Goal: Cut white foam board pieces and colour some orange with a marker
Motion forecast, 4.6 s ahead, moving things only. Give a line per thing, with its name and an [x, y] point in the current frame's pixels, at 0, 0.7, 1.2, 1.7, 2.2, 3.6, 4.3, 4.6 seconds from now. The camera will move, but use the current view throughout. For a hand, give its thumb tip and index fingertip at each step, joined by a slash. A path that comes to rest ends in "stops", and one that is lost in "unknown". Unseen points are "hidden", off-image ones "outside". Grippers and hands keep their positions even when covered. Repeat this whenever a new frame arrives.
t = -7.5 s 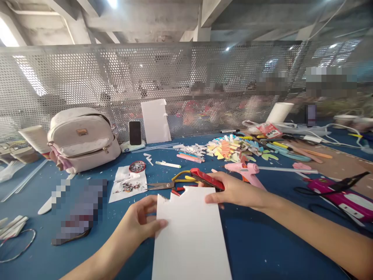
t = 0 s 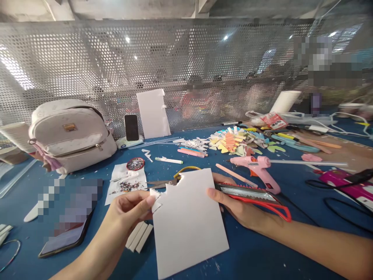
white foam board with notched corner: [189, 220] [189, 218] [190, 219] [192, 206] [196, 201] [199, 204] stops
red utility knife: [251, 197] [258, 198] [257, 197] [257, 195] [226, 182] [201, 237] [214, 249] [215, 250]
small white foam piece: [155, 199] [155, 199] [154, 202] [134, 186] [150, 199] [175, 232] [173, 223] [172, 219]
left hand: [158, 193]/[157, 209] [159, 193]/[149, 215] [158, 206]/[152, 217] [136, 182]/[136, 184] [152, 194]/[148, 198] [168, 227]/[170, 235] [168, 219]/[165, 227] [168, 217]/[164, 225]
right hand: [205, 187]/[193, 179] [208, 188]/[195, 181] [208, 189]/[196, 190] [210, 180]/[202, 175] [205, 175]/[209, 160] [209, 270]/[199, 259] [205, 253]/[196, 250] [205, 253]/[196, 251]

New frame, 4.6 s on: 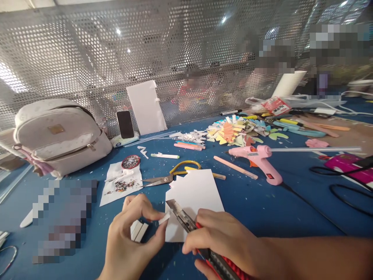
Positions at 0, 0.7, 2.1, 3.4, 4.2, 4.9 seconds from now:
red utility knife: [209, 250] [212, 252] [203, 246] [200, 245] [216, 255] [212, 257]
small white foam piece: [164, 219] [168, 219] [168, 211] [168, 213] [167, 210] [166, 215]
left hand: [160, 216]/[156, 226] [164, 217]/[160, 225] [167, 210]/[163, 215] [166, 211]/[162, 217] [160, 211]/[163, 217] [163, 212]/[161, 220]

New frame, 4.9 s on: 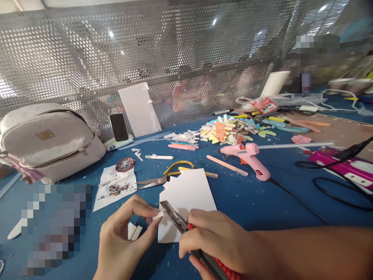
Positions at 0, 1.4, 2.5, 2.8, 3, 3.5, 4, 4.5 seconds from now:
red utility knife: [202, 254] [214, 242] [220, 229] [218, 218] [208, 157] [197, 145] [228, 234] [188, 241]
small white foam piece: [158, 215] [178, 237] [179, 231] [173, 221] [169, 217] [158, 223] [157, 213] [151, 210]
left hand: [156, 213]/[154, 220] [178, 235]/[178, 237] [186, 233]/[176, 224] [174, 224]/[174, 212] [164, 223]/[168, 208] [159, 227]/[165, 205] [157, 217]/[165, 210] [149, 211]/[164, 203]
right hand: [196, 250]/[184, 255] [187, 241]/[187, 239] [182, 232]/[187, 213] [182, 205]/[186, 199] [180, 153]/[185, 148] [170, 141]/[171, 145] [196, 220]/[177, 212] [172, 256]/[171, 235]

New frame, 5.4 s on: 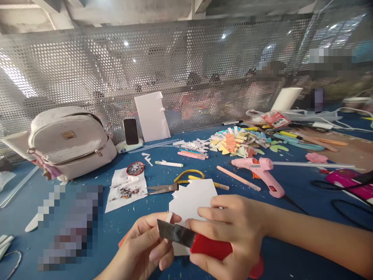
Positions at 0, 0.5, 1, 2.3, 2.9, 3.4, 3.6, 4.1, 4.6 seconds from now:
red utility knife: [209, 246] [211, 250] [211, 244] [224, 250] [222, 255] [220, 250] [222, 256] [221, 256] [220, 253]
small white foam piece: [169, 218] [169, 218] [170, 217] [187, 243] [190, 252] [192, 257] [192, 259] [190, 252] [190, 247]
left hand: [167, 221]/[181, 221] [167, 217]/[180, 217] [167, 222]/[180, 218] [191, 240]/[197, 256] [190, 253]/[195, 249] [192, 262]/[193, 250] [193, 263]/[196, 252] [192, 255]/[193, 250] [192, 255]/[198, 245]
right hand: [196, 253]/[196, 251] [199, 256]/[198, 253] [200, 251]/[200, 250] [207, 246]/[199, 241] [204, 261]/[196, 244] [195, 242]/[196, 235] [198, 245]/[198, 242] [197, 252]/[200, 243] [196, 245]/[199, 238]

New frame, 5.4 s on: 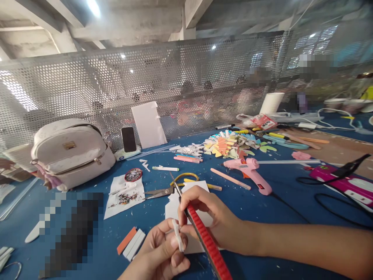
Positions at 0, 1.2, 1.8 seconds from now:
red utility knife: [203, 237] [182, 135] [182, 150]
small white foam piece: [178, 235] [161, 218] [159, 221]
left hand: [183, 237]/[181, 232] [162, 225]/[166, 208] [160, 229]/[159, 210]
right hand: [182, 230]/[184, 214] [176, 132]/[179, 128] [165, 152]/[165, 150]

